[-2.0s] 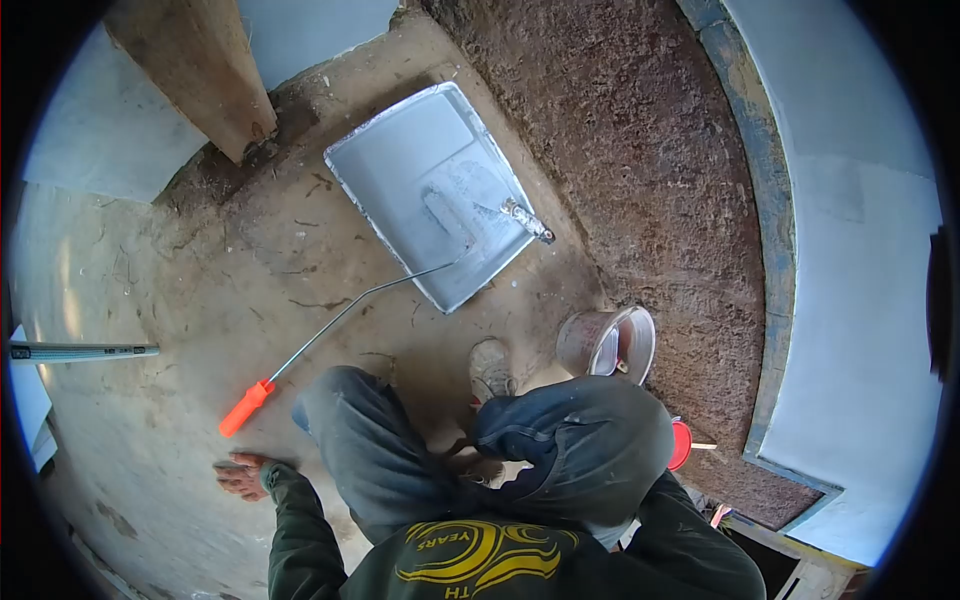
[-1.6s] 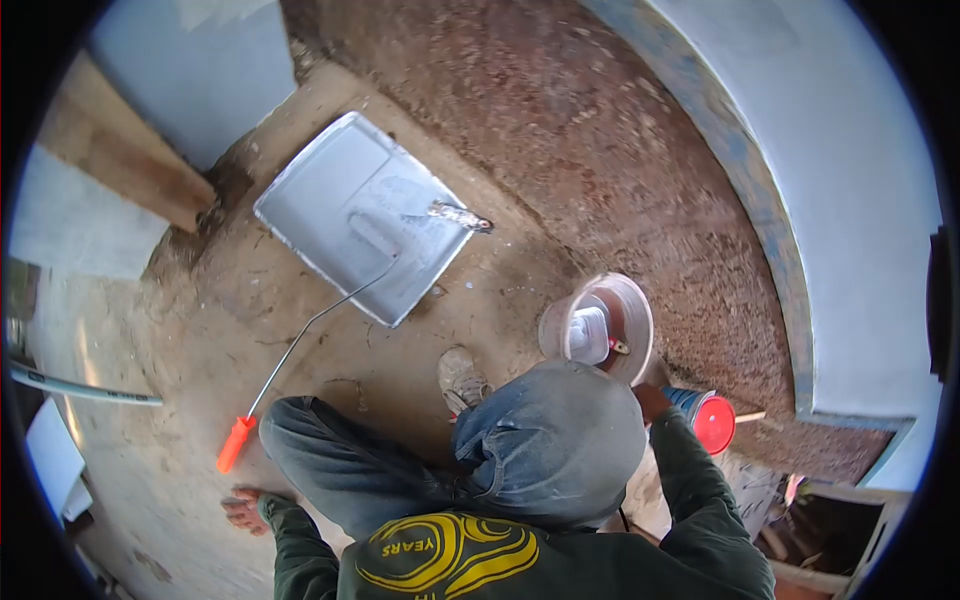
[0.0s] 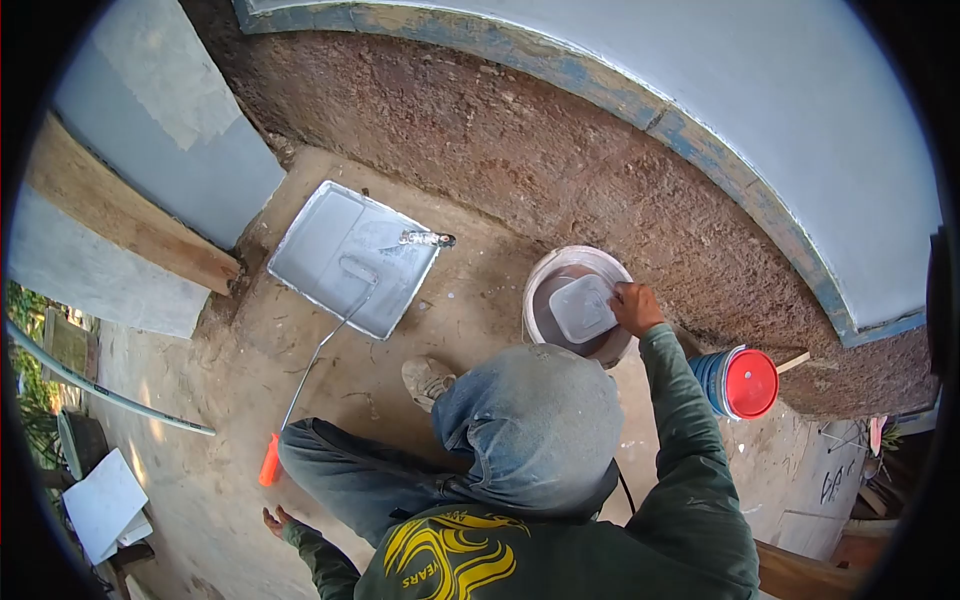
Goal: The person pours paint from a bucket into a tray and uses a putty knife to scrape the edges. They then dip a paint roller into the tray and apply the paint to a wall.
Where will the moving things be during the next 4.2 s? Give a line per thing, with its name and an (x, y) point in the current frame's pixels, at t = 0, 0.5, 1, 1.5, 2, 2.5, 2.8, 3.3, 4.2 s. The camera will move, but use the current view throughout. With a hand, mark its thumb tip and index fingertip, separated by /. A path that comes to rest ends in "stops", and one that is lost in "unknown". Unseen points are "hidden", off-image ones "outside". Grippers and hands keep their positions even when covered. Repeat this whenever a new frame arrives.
paint roller with orange handle: (318, 349) (318, 349) (318, 349) (318, 349) (318, 349) (318, 349) (318, 349) (315, 364) (320, 373)
small clear plastic container: (582, 307) (487, 230) (353, 181) (321, 195) (310, 186) (310, 172) (367, 186) (594, 325) hidden
left hand: (276, 506)/(261, 507) (261, 443)/(242, 436) (294, 410)/(277, 400) (289, 412)/(275, 403) (288, 412)/(275, 403) (289, 411)/(276, 403) (293, 412)/(278, 404) (286, 430)/(272, 415) (282, 466)/(269, 454)
right hand: (614, 299)/(617, 294) (530, 213)/(539, 209) (379, 156)/(384, 148) (339, 159)/(342, 157) (324, 148)/(322, 146) (326, 140)/(328, 135) (407, 175)/(423, 179) (628, 321)/(637, 318) (440, 235)/(448, 213)

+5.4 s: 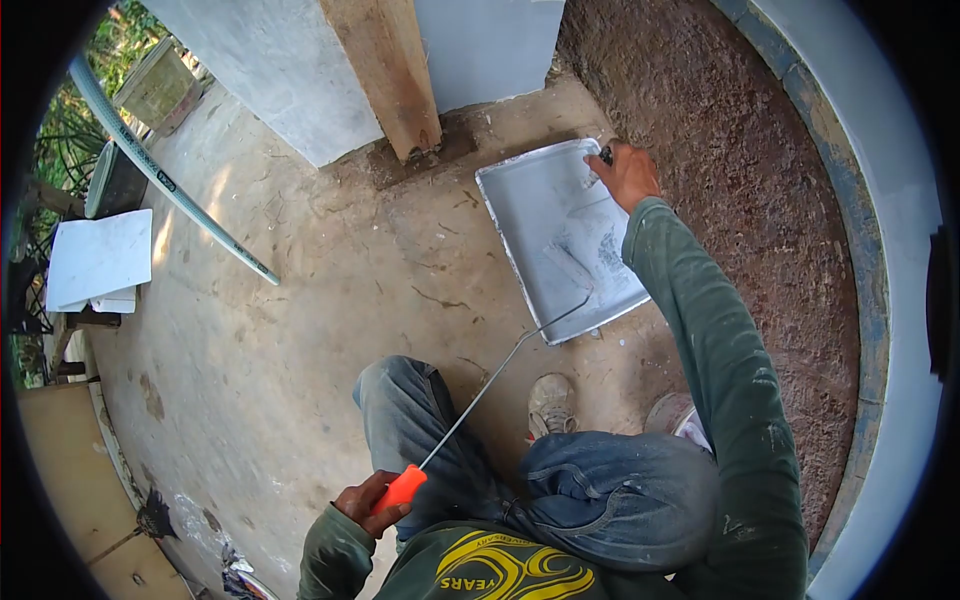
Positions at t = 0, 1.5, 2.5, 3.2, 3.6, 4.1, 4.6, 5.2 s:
left hand: (410, 507)/(400, 486) (419, 530)/(409, 510) (420, 529)/(412, 508) (426, 528)/(415, 506) stops

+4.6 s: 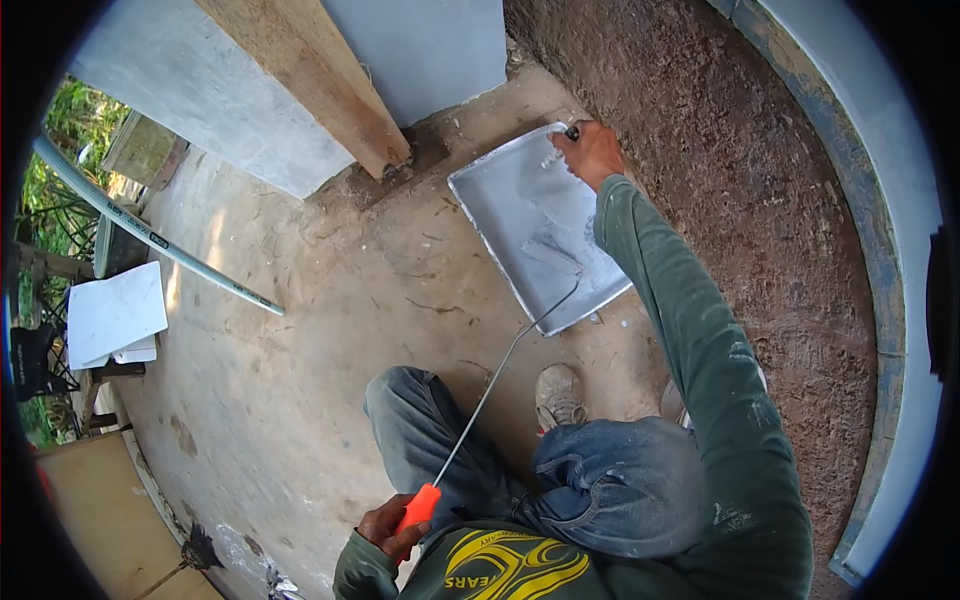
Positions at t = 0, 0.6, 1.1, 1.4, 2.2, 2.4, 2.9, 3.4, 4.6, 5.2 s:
paint roller with orange handle: (490, 385) (489, 386) (490, 387) (490, 385) (488, 388) (490, 389) (482, 404) stops
left hand: (431, 527)/(422, 507) (431, 526)/(423, 506) (430, 527)/(423, 507) (429, 526)/(423, 506) (429, 528)/(422, 510) (430, 533)/(423, 512) (422, 547)/(417, 523) (417, 541)/(410, 520) stops
right hand: (553, 137)/(574, 144) (557, 142)/(575, 143) (559, 126)/(578, 130) (555, 133)/(572, 142) (554, 134)/(576, 137) (543, 136)/(563, 138) (561, 134)/(585, 131) (541, 150)/(564, 144) (531, 137)/(555, 130) (541, 137)/(561, 133)

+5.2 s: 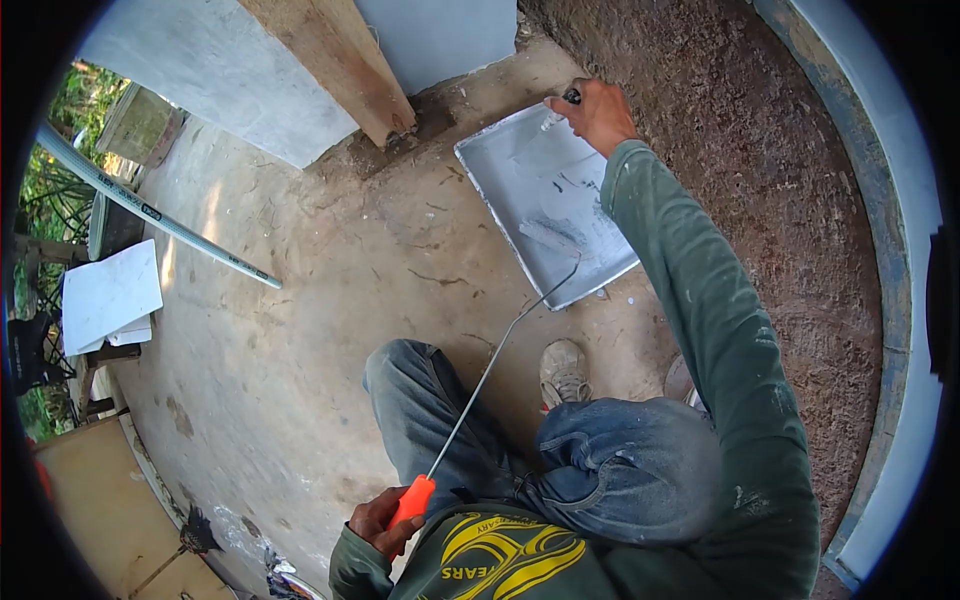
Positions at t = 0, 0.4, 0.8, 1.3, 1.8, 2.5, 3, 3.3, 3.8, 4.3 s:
paint roller with orange handle: (486, 372) (489, 383) (508, 396) (530, 428) (559, 445) (696, 364) (687, 332) (670, 297) (660, 286) (668, 302)
paint-covered putty knife: (552, 120) (648, 221) (652, 249) (657, 256) (644, 255) stops
left hand: (423, 520)/(417, 496) (431, 533)/(426, 507) (449, 537)/(454, 517) (485, 535)/(498, 518) (540, 540)/(556, 521) (770, 427)/(768, 430) (557, 349)/(575, 352) (588, 342)/(600, 348) (569, 352)/(580, 357) (553, 357)/(564, 360)
right hand: (554, 106)/(575, 104) (687, 218)/(685, 220) (674, 267)/(677, 259) (682, 279)/(684, 269) (666, 285)/(666, 275) (800, 482)/(791, 405) (775, 460)/(777, 412) (757, 421)/(755, 376) (738, 404)/(739, 366) (749, 428)/(753, 391)

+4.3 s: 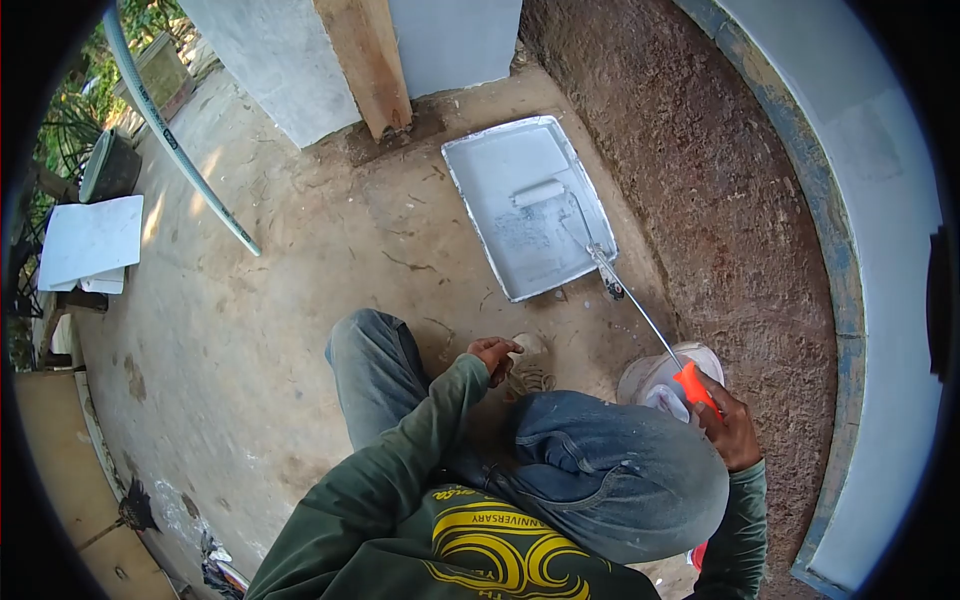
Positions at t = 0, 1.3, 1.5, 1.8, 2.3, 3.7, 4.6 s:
paint roller with orange handle: (619, 285) (613, 281) (616, 293) (615, 299) (639, 194) (579, 90) (541, 103)
left hand: (510, 343)/(520, 348) (508, 353)/(516, 357) (495, 346)/(503, 350) (502, 354)/(506, 355) (527, 329)/(532, 333) (589, 217)/(585, 207) (586, 218)/(572, 205)
right hand: (702, 404)/(704, 371) (685, 399)/(685, 369) (697, 414)/(698, 379) (678, 419)/(687, 383) (698, 398)/(705, 361) (646, 250)/(652, 220) (615, 251)/(620, 217)

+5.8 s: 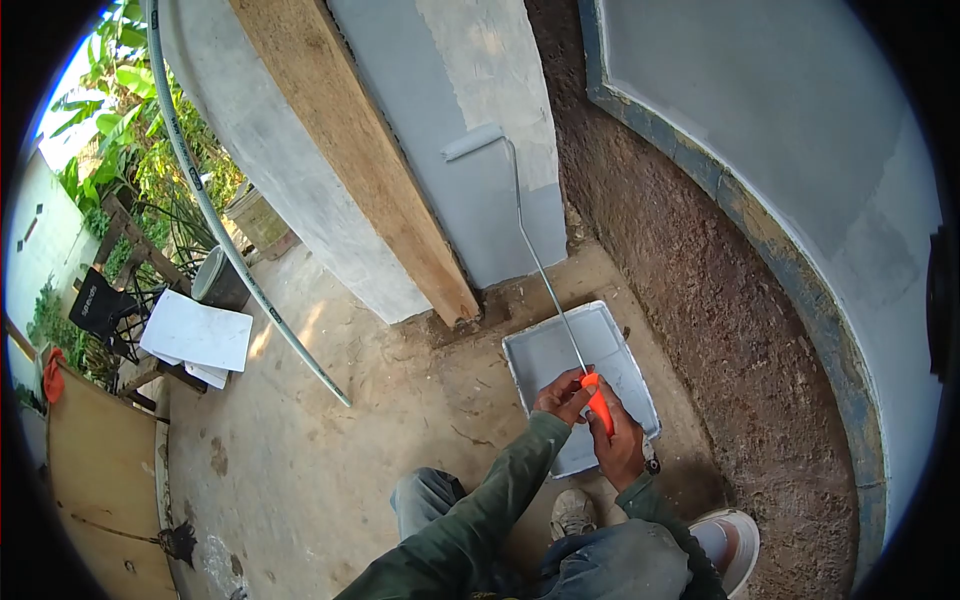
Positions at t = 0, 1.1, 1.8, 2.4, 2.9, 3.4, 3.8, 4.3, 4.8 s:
paint roller with orange handle: (543, 273) (542, 282) (520, 218) (509, 183) (486, 113) (465, 59) (442, 30) (455, 60) outside
left hand: (590, 387)/(586, 369) (586, 396)/(584, 377) (568, 351)/(562, 333) (566, 325)/(559, 307) (561, 266)/(557, 250) (552, 220)/(549, 205) (543, 198)/(543, 177) (556, 262)/(536, 213) (531, 176)/(490, 112)
right hand: (597, 416)/(603, 384) (590, 421)/(599, 390) (576, 401)/(585, 360) (572, 377)/(577, 336) (572, 335)/(581, 279) (567, 301)/(572, 229) (556, 279)/(560, 194) (564, 302)/(568, 233) (535, 168)/(522, 73)

